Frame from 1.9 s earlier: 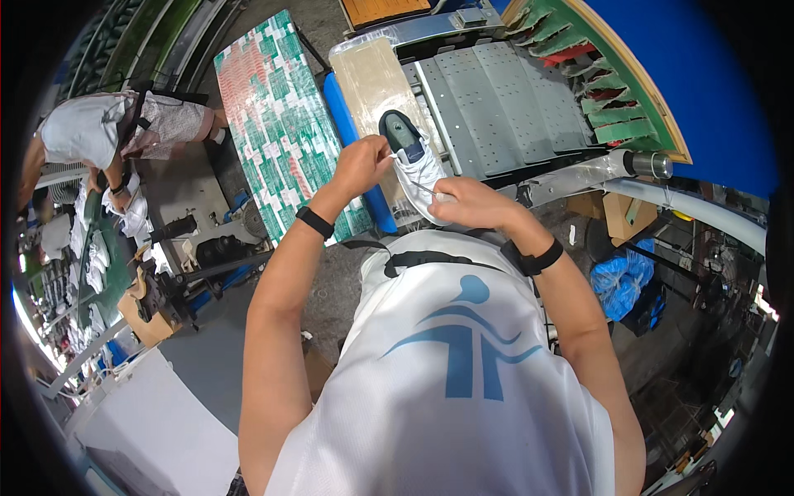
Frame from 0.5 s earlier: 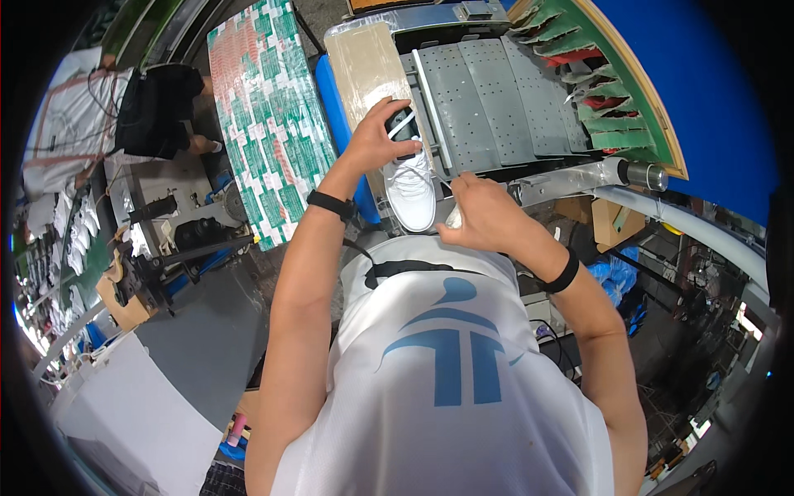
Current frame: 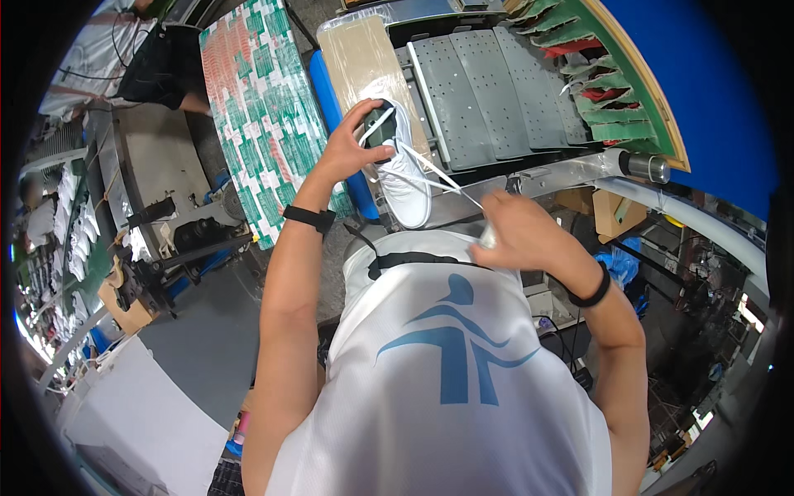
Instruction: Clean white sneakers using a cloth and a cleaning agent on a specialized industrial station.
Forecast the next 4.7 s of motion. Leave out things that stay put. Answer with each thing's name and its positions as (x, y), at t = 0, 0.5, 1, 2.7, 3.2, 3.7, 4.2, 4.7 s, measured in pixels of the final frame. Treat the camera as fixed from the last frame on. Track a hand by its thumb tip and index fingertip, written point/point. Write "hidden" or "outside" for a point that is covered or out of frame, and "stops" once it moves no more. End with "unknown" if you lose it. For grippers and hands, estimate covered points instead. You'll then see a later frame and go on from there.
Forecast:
white sneaker: (399, 167) (403, 165) (414, 167) (418, 176) (384, 167) (275, 119) (249, 135) (249, 135)
white sneaker: hidden hidden (568, 93) (568, 93) (568, 93) (568, 93) (563, 98) (452, 126)
lace hook tool with white handle: (486, 227) (431, 187) (451, 219) (453, 212) (429, 192) (447, 189) (516, 215) (492, 172)
left hand: (394, 152)/(384, 104) (413, 146)/(398, 98) (427, 144)/(406, 97) (433, 156)/(426, 104) (392, 163)/(382, 148) (315, 114)/(299, 90) (552, 92)/(534, 72) (446, 137)/(433, 125)
right hand: (479, 242)/(494, 212) (420, 201)/(436, 180) (439, 232)/(459, 205) (442, 225)/(461, 200) (427, 164)/(416, 176) (453, 190)/(438, 204) (516, 218)/(512, 234) (488, 172)/(481, 175)

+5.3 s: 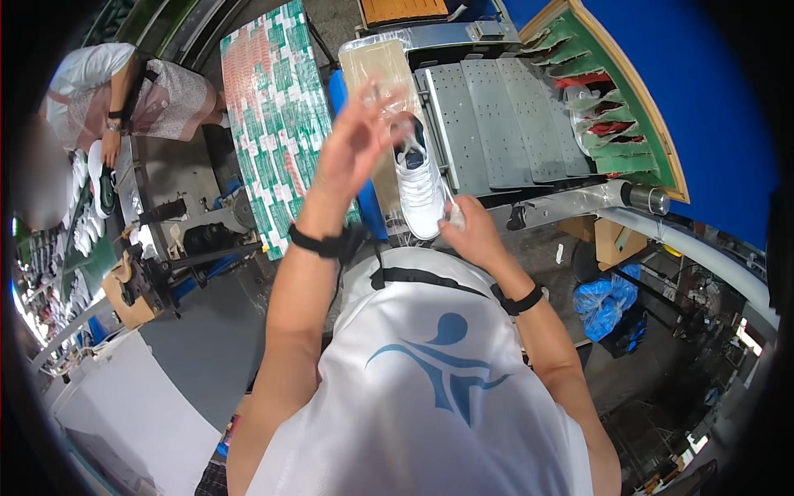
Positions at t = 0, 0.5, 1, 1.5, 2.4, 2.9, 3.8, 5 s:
white sneaker: (418, 180) (414, 169) (418, 180) (423, 182) (417, 185) (418, 188) (286, 201) (107, 212)
white sneaker: (578, 112) (578, 112) (578, 112) (578, 112) (578, 112) (578, 112) (578, 112) (596, 127)
lace hook tool with white handle: (454, 211) (417, 206) (443, 205) (450, 221) (422, 222) (444, 237) (464, 224) (500, 253)
left hand: (366, 111)/(385, 89) (419, 157)/(410, 113) (425, 162)/(409, 113) (420, 158)/(408, 112) (423, 159)/(413, 113) (426, 164)/(417, 116) (355, 164)/(337, 141) (511, 124)/(511, 128)
right hand: (438, 225)/(451, 210) (405, 219)/(424, 196) (431, 218)/(446, 198) (440, 232)/(456, 208) (411, 236)/(428, 212) (428, 252)/(444, 230) (453, 227)/(458, 227) (495, 261)/(493, 255)

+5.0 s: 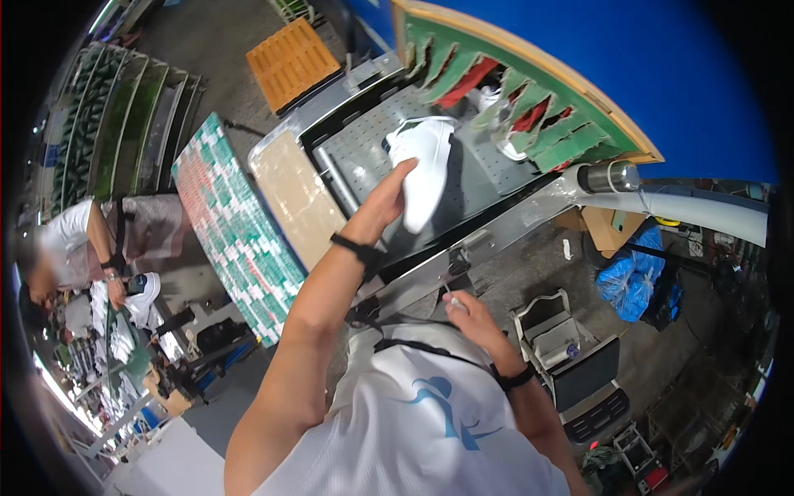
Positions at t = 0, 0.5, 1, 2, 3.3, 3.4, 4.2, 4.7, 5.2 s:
white sneaker: (423, 167) (325, 265) (328, 267) (324, 257) (331, 273) (331, 274) (335, 272) stops
lace hook tool with white handle: (453, 299) (376, 285) (349, 291) (329, 294) (387, 314) (374, 306) (359, 308) (358, 296) (366, 268)
left hand: (416, 165)/(426, 165) (342, 263)/(306, 238) (336, 247)/(314, 208) (335, 242)/(325, 200) (336, 244)/(315, 204) (336, 247)/(317, 206) (339, 245)/(319, 205) (339, 246)/(322, 205) (327, 254)/(301, 216)
right hand: (446, 310)/(448, 301) (368, 301)/(371, 270) (346, 300)/(346, 270) (323, 313)/(338, 286) (380, 327)/(383, 292) (370, 321)/(373, 288) (345, 320)/(358, 292) (355, 309)/(355, 273) (353, 283)/(366, 261)

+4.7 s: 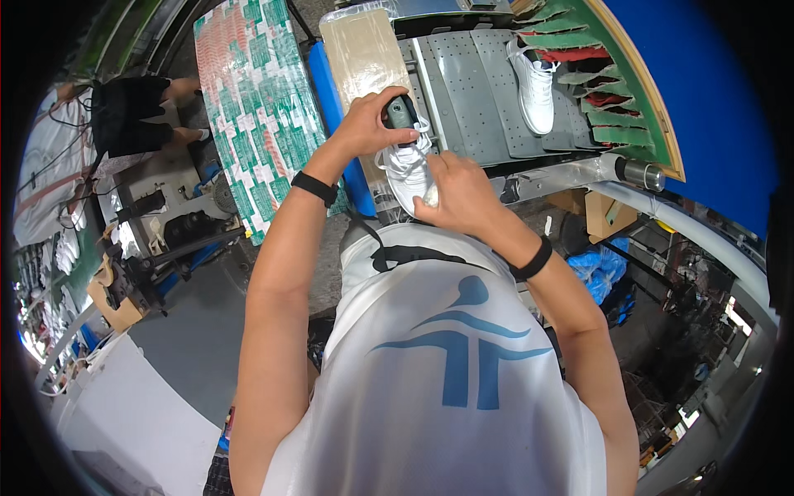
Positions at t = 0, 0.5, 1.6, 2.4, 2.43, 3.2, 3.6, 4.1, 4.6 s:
white sneaker: (407, 157) (401, 155) (234, 123) (234, 123) (234, 123) (234, 123) (234, 123) (234, 123) hidden
white sneaker: (535, 89) (535, 89) (571, 79) (481, 122) (478, 123) (396, 137) (403, 133) (404, 143) (408, 143)
lace hook tool with white handle: (431, 192) (443, 167) (494, 203) (439, 175) (439, 175) (411, 181) (411, 176) (417, 164) (438, 168)
left hand: (415, 137)/(407, 92) (395, 142)/(373, 95) (515, 102)/(484, 77) (401, 139)/(379, 115) (400, 131)/(377, 110) (393, 123)/(370, 80) (401, 129)/(386, 85) (405, 130)/(388, 90) (409, 133)/(385, 87)
right hand: (423, 206)/(432, 169) (426, 178)/(441, 161) (494, 209)/(484, 216) (424, 180)/(434, 176) (424, 180)/(434, 177) (407, 189)/(420, 160) (400, 190)/(416, 169) (403, 179)/(417, 167) (423, 179)/(436, 160)

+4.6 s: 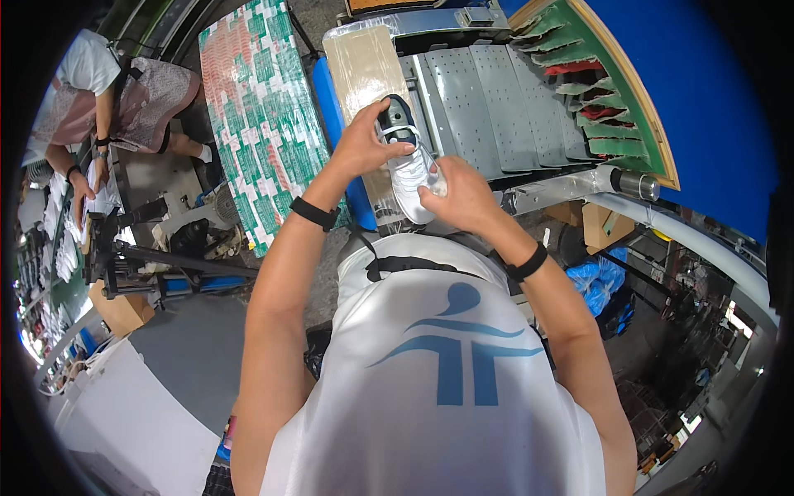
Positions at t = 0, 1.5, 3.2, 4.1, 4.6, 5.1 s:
white sneaker: (408, 161) (410, 162) (274, 147) hidden hidden hidden
lace hook tool with white handle: (437, 184) (421, 217) (511, 161) (548, 249) (542, 246) (535, 255)
left hand: (409, 149)/(386, 103) (413, 144)/(387, 102) (315, 166)/(289, 143) (552, 96)/(550, 79) (554, 63)/(542, 50) (573, 107)/(564, 101)
right hand: (422, 194)/(435, 176) (411, 230)/(423, 206) (496, 158)/(499, 165) (537, 247)/(546, 237) (536, 250)/(536, 240) (529, 258)/(531, 252)

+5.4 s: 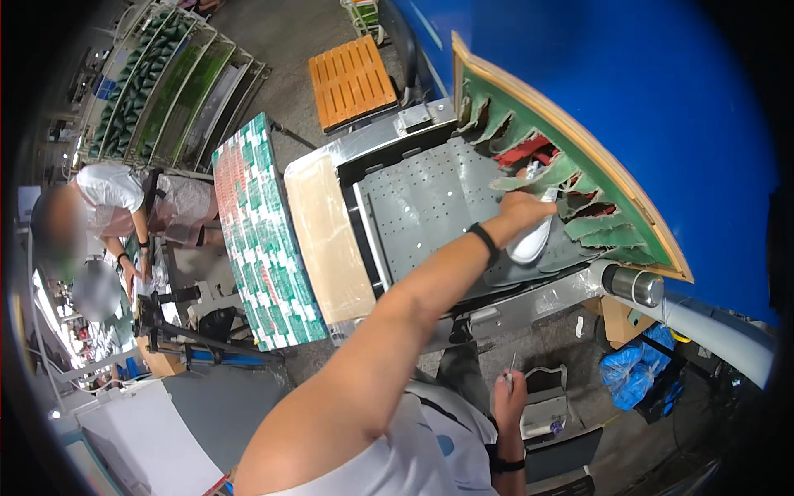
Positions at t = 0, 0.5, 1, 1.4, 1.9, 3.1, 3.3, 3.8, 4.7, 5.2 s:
white sneaker: (532, 221) (347, 297) (329, 306) (338, 299) (343, 300) (346, 284) (348, 299) (344, 292) (279, 249) (255, 250)
lace hook tool with white handle: (510, 377) (428, 335) (361, 337) (348, 328) (346, 339) (337, 325) (363, 362) (361, 349) (423, 340) (429, 348)
left hand: (552, 204)/(535, 196) (362, 299)/(336, 277) (318, 285)/(323, 293) (343, 282)/(333, 232) (340, 283)/(335, 237) (356, 270)/(339, 231) (350, 275)/(341, 237) (350, 270)/(329, 234) (292, 254)/(273, 235) (391, 298)/(394, 279)
right hand: (500, 379)/(506, 373) (415, 343)/(425, 329) (347, 343)/(361, 317) (342, 333)/(354, 308) (330, 349)/(350, 330) (329, 340)/(351, 321) (348, 369)/(367, 348) (354, 358)/(371, 338) (408, 342)/(421, 337) (416, 354)/(431, 344)

